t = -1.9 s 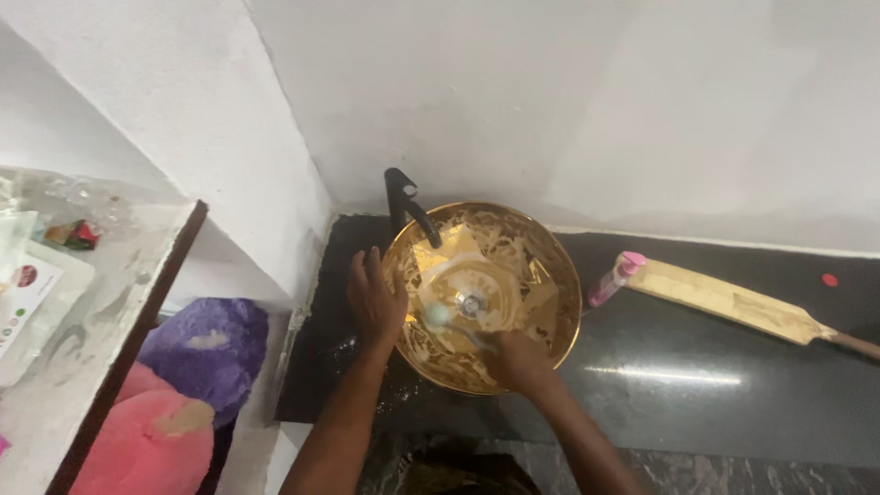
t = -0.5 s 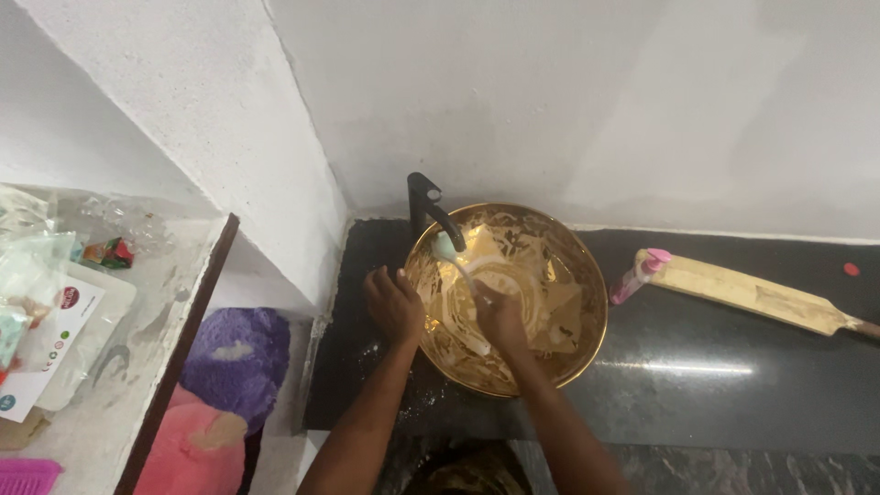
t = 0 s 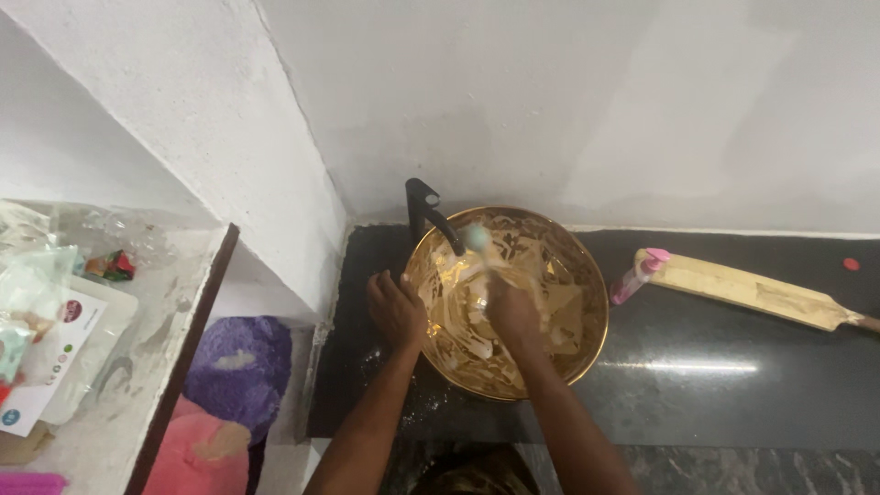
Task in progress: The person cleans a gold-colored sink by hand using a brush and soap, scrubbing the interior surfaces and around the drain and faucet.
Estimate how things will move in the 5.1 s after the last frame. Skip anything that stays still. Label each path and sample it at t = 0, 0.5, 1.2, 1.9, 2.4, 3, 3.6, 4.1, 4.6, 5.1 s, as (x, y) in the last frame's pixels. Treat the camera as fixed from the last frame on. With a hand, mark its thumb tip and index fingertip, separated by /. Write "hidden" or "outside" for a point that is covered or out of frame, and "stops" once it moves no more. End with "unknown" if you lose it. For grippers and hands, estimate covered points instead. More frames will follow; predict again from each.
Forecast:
mint-green scrub brush: (485, 264) (480, 342) (467, 304) (525, 352) (480, 311) (476, 325) (514, 343) (490, 296) (489, 312) (499, 278)
right hand: (485, 284)/(487, 272) (496, 364)/(484, 348) (489, 324)/(481, 312) (561, 369)/(546, 347) (506, 323)/(492, 311) (511, 325)/(499, 316) (549, 332)/(530, 322) (509, 309)/(497, 294) (504, 312)/(497, 305) (515, 297)/(509, 283)

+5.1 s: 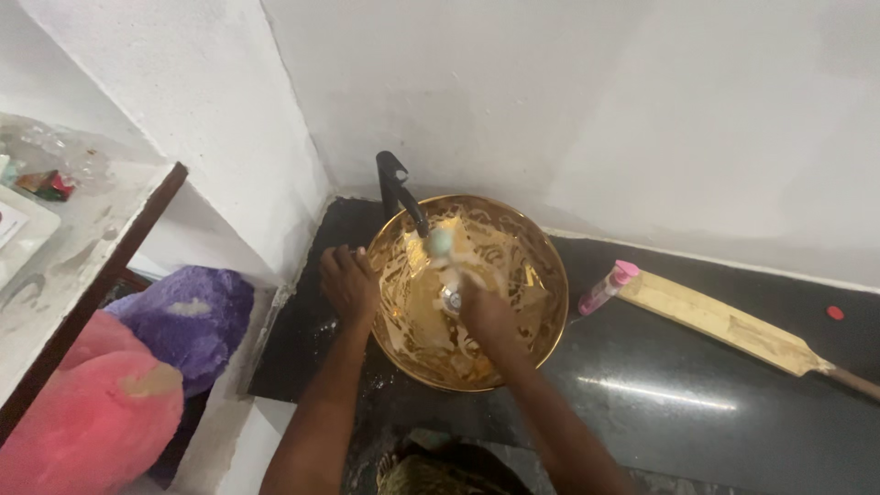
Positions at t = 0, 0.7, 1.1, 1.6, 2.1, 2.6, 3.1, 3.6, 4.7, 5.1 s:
mint-green scrub brush: (451, 267) (481, 258) (421, 269) (445, 258) (429, 284) (450, 274) (419, 293) (483, 305) (430, 309) (456, 263)
right hand: (463, 288)/(462, 274) (486, 281)/(492, 267) (442, 296)/(443, 282) (449, 290)/(453, 265) (436, 312)/(432, 292) (453, 295)/(451, 278) (422, 316)/(422, 297) (491, 323)/(493, 309) (440, 326)/(432, 308) (451, 288)/(464, 273)

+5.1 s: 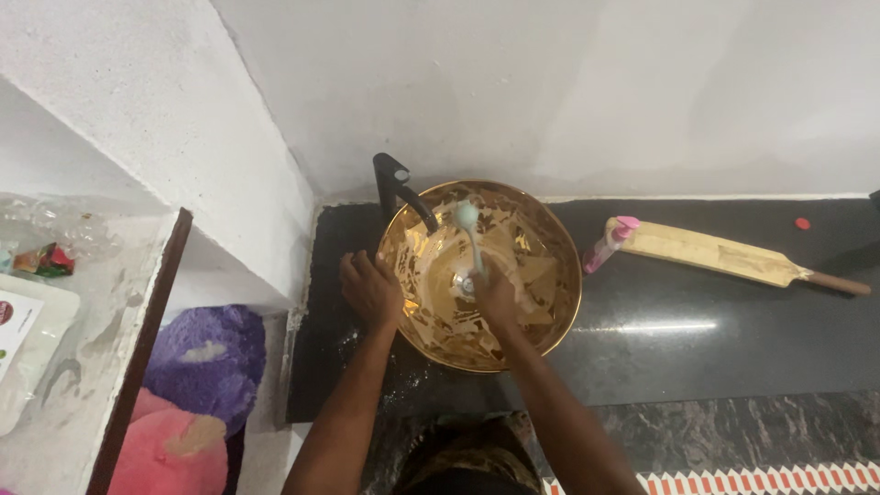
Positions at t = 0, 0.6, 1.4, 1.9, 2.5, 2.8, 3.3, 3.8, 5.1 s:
mint-green scrub brush: (474, 247) (446, 245) (458, 220) (475, 218) (469, 230) (471, 230) (468, 227) (437, 259) (443, 254)
right hand: (476, 273)/(483, 256) (461, 272)/(460, 257) (465, 252)/(468, 235) (483, 249)/(489, 229) (479, 256)/(483, 230) (481, 258)/(484, 234) (474, 263)/(474, 240) (468, 280)/(460, 258) (459, 274)/(454, 256)

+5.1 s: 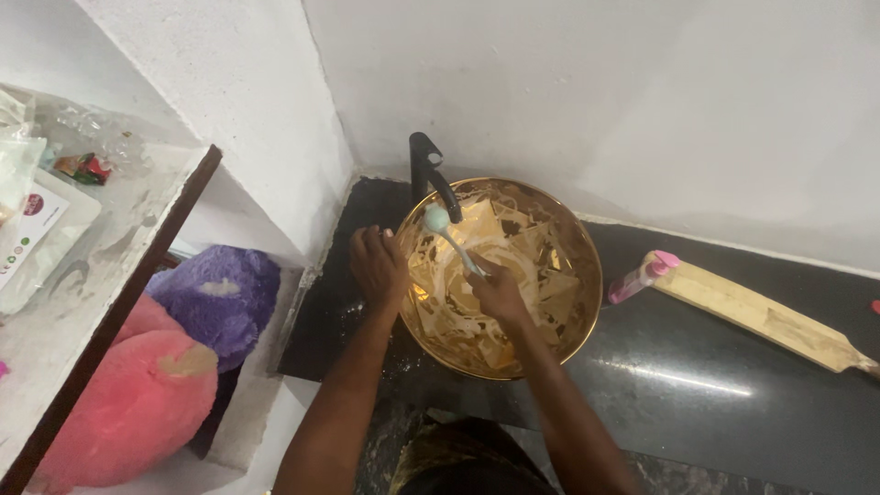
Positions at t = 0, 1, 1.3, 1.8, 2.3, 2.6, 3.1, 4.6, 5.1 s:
mint-green scrub brush: (458, 249) (453, 302) (508, 350) (451, 280) (473, 303) (479, 300) (467, 248) (514, 337) (513, 333)
right hand: (469, 272)/(469, 254) (480, 328)/(475, 307) (551, 383)/(529, 345) (487, 298)/(481, 283) (514, 309)/(506, 298) (514, 303)/(509, 295) (497, 276)/(497, 258) (561, 329)/(553, 319) (556, 312)/(556, 315)

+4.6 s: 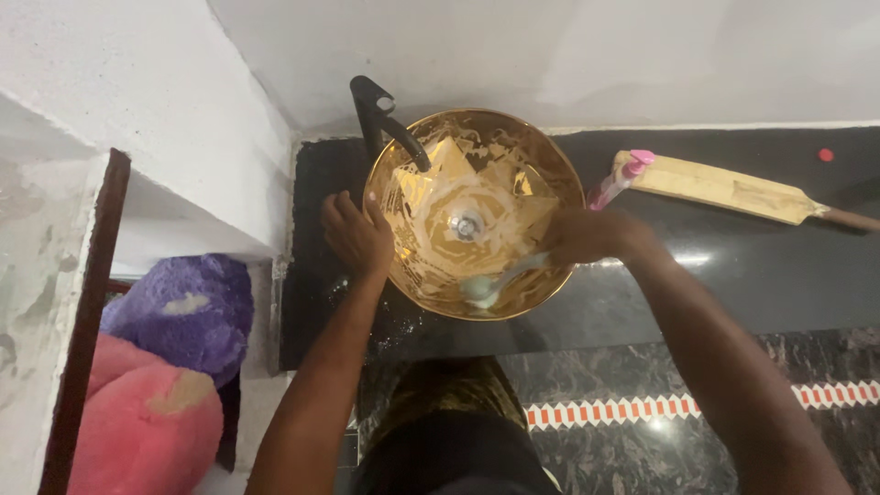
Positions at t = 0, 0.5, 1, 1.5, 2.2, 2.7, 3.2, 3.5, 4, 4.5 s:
mint-green scrub brush: (512, 274) (509, 270) (492, 262) (509, 264) (464, 256) (456, 248) (471, 275) (511, 301) (477, 281) (480, 276)
left hand: (369, 196)/(346, 192) (370, 196)/(343, 190) (378, 191)/(350, 186) (363, 191)/(336, 190) (351, 195)/(337, 191) (346, 199)/(340, 191) (358, 209)/(348, 202) (411, 243)/(394, 227) (466, 311)/(459, 295) (453, 287)/(465, 269)
right hand: (557, 255)/(546, 247) (549, 239)/(548, 242) (543, 232)/(517, 230) (554, 220)/(532, 229) (508, 242)/(486, 237) (502, 250)/(481, 238) (519, 284)/(501, 261) (545, 326)/(528, 303) (453, 384)/(451, 342) (577, 294)/(572, 283)

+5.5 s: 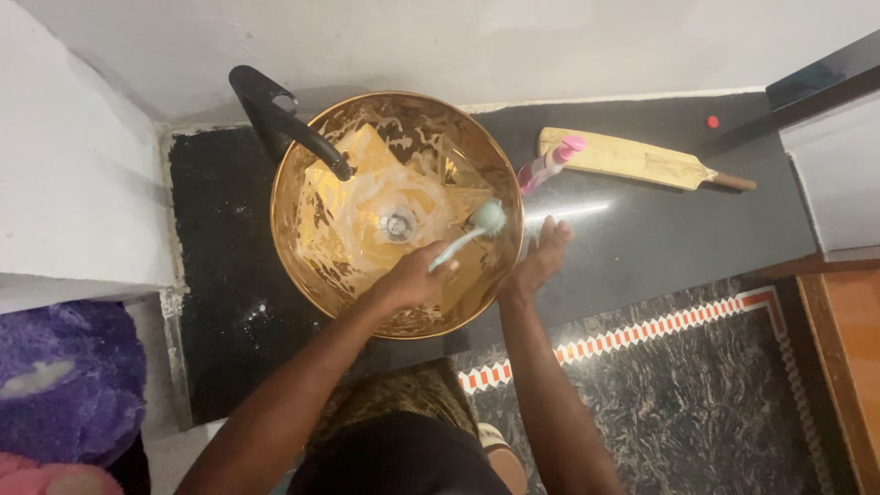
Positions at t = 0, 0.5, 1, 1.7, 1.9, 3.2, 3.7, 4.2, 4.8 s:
mint-green scrub brush: (462, 241) (481, 224) (478, 237) (452, 197) (431, 178) (394, 155) (430, 176) (416, 160) (386, 155)
left hand: (454, 265)/(456, 248) (471, 249)/(472, 224) (464, 263)/(464, 241) (449, 229)/(444, 203) (436, 196)/(425, 165) (394, 187)/(379, 157) (407, 207)/(402, 222) (311, 182)/(281, 145) (302, 122)/(281, 82)
right hand: (566, 236)/(563, 222) (555, 227)/(563, 216) (569, 238)/(564, 222) (539, 223)/(554, 217) (536, 224)/(551, 219) (511, 217)/(538, 203) (414, 205)/(407, 203) (399, 197)/(406, 174) (388, 195)/(394, 173)

